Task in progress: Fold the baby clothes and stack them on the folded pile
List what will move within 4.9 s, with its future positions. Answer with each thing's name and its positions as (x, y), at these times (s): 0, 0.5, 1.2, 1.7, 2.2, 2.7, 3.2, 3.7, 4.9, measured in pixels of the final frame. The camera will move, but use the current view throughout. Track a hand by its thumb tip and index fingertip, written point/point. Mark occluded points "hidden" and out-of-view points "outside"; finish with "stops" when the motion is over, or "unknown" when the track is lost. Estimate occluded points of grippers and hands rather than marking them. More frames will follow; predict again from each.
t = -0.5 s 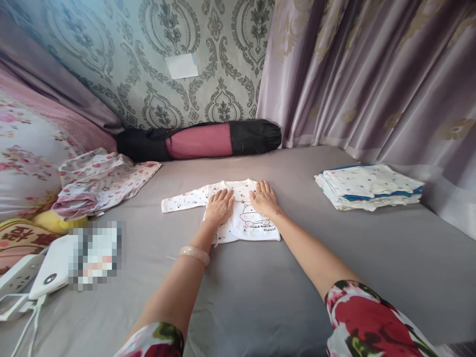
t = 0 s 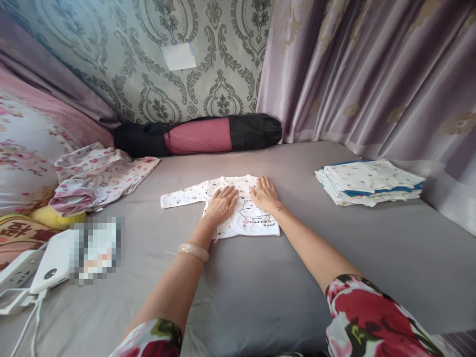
left hand: (236, 198)/(239, 191) (236, 198)/(238, 192) (222, 197)/(224, 182) (222, 194)/(220, 181) (224, 193)/(227, 183) (249, 203)/(252, 200) (276, 217)/(270, 202) (286, 253)/(281, 230) (172, 202)/(172, 202)
right hand: (251, 188)/(259, 179) (245, 188)/(250, 178) (233, 186)/(236, 178) (226, 188)/(227, 180) (228, 188)/(224, 179) (268, 195)/(271, 198) (270, 195)/(270, 196) (248, 194)/(247, 184) (219, 195)/(219, 190)

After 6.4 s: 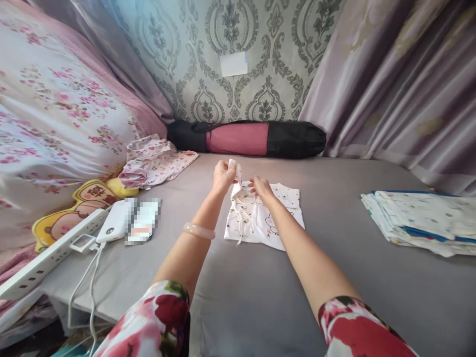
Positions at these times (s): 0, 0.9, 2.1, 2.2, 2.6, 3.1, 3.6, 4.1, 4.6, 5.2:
left hand: (236, 163)/(231, 167) (255, 193)/(247, 186) (261, 195)/(258, 187) (260, 194)/(256, 185) (260, 195)/(255, 186) (259, 193)/(250, 186) (254, 216)/(253, 202) (250, 226)/(250, 212) (252, 242)/(249, 243) (227, 229)/(239, 226)
right hand: (255, 177)/(248, 181) (268, 195)/(267, 194) (265, 200)/(262, 190) (265, 198)/(263, 189) (269, 196)/(269, 188) (275, 194)/(279, 187) (277, 221)/(274, 207) (275, 230)/(271, 218) (276, 249)/(270, 246) (306, 245)/(287, 238)

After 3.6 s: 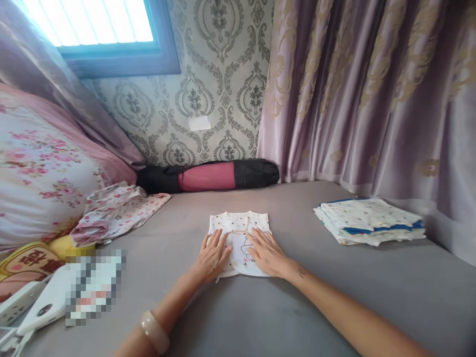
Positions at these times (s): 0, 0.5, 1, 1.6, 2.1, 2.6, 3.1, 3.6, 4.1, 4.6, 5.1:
white patterned baby shirt: (239, 243) (238, 243) (238, 244) (239, 240) (239, 243) (239, 245) (237, 239) (239, 235) stops
left hand: (229, 247)/(227, 234) (226, 259)/(226, 244) (229, 275)/(226, 279) (202, 268)/(215, 261) (199, 267)/(215, 260) (203, 259)/(211, 252) (211, 243)/(211, 240) (212, 246)/(215, 233) (214, 238)/(217, 228) (222, 232)/(219, 226) (237, 231)/(236, 224)
right hand: (250, 247)/(247, 234) (250, 257)/(246, 246) (252, 276)/(247, 276) (277, 264)/(261, 262) (286, 264)/(262, 263) (282, 256)/(266, 254) (272, 244)/(262, 237) (259, 250)/(255, 229) (254, 242)/(253, 230) (256, 234)/(258, 220) (240, 233)/(237, 223)

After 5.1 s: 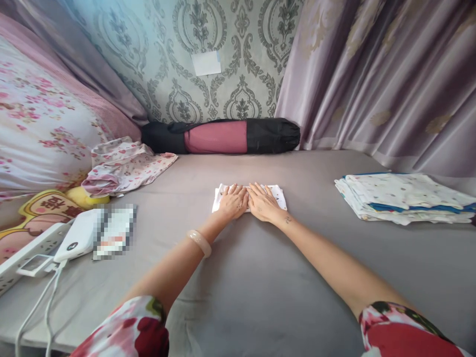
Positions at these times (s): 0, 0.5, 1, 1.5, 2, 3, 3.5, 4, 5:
left hand: (247, 196)/(246, 189) (244, 197)/(240, 188) (236, 196)/(230, 189) (230, 196)/(224, 188) (227, 194)/(223, 187) (239, 194)/(236, 186) (244, 199)/(243, 191) (246, 199)/(246, 192) (209, 185)/(214, 185)
right hand: (250, 198)/(248, 189) (252, 199)/(251, 189) (253, 199)/(259, 189) (268, 195)/(274, 187) (267, 196)/(273, 187) (255, 196)/(261, 186) (253, 198)/(256, 189) (251, 201)/(250, 191) (231, 198)/(234, 189)

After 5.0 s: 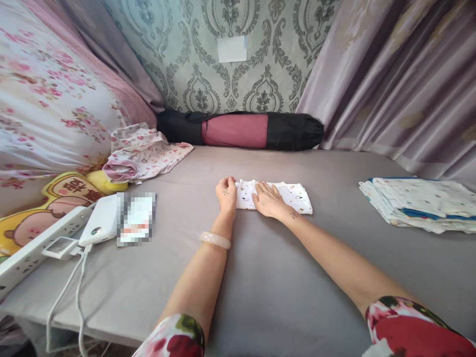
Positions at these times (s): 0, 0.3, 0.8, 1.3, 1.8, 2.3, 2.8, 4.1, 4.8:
left hand: (230, 179)/(234, 179) (224, 178)/(228, 177) (222, 177)/(226, 176) (219, 176)/(223, 174) (230, 175)/(234, 174) (246, 183)/(250, 180) (253, 188)/(258, 183) (260, 194)/(255, 185) (254, 192)/(250, 185)
right hand: (253, 194)/(254, 184) (243, 191)/(247, 181) (241, 191)/(245, 182) unknown

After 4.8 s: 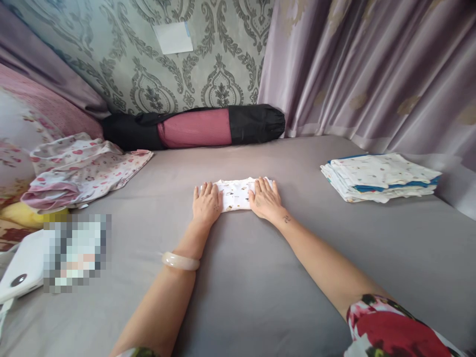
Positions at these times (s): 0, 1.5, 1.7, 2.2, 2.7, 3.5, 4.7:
left hand: (220, 192)/(218, 186) (216, 190)/(212, 183) (223, 190)/(221, 182) (226, 193)/(222, 184) (212, 186)/(215, 184) (217, 183)/(217, 179) (205, 206)/(213, 205)
right hand: (251, 191)/(256, 181) (257, 187)/(263, 178) (250, 188)/(252, 178) (249, 190)/(250, 180) (264, 181)/(260, 183) (265, 182)/(254, 174) (284, 197)/(267, 199)

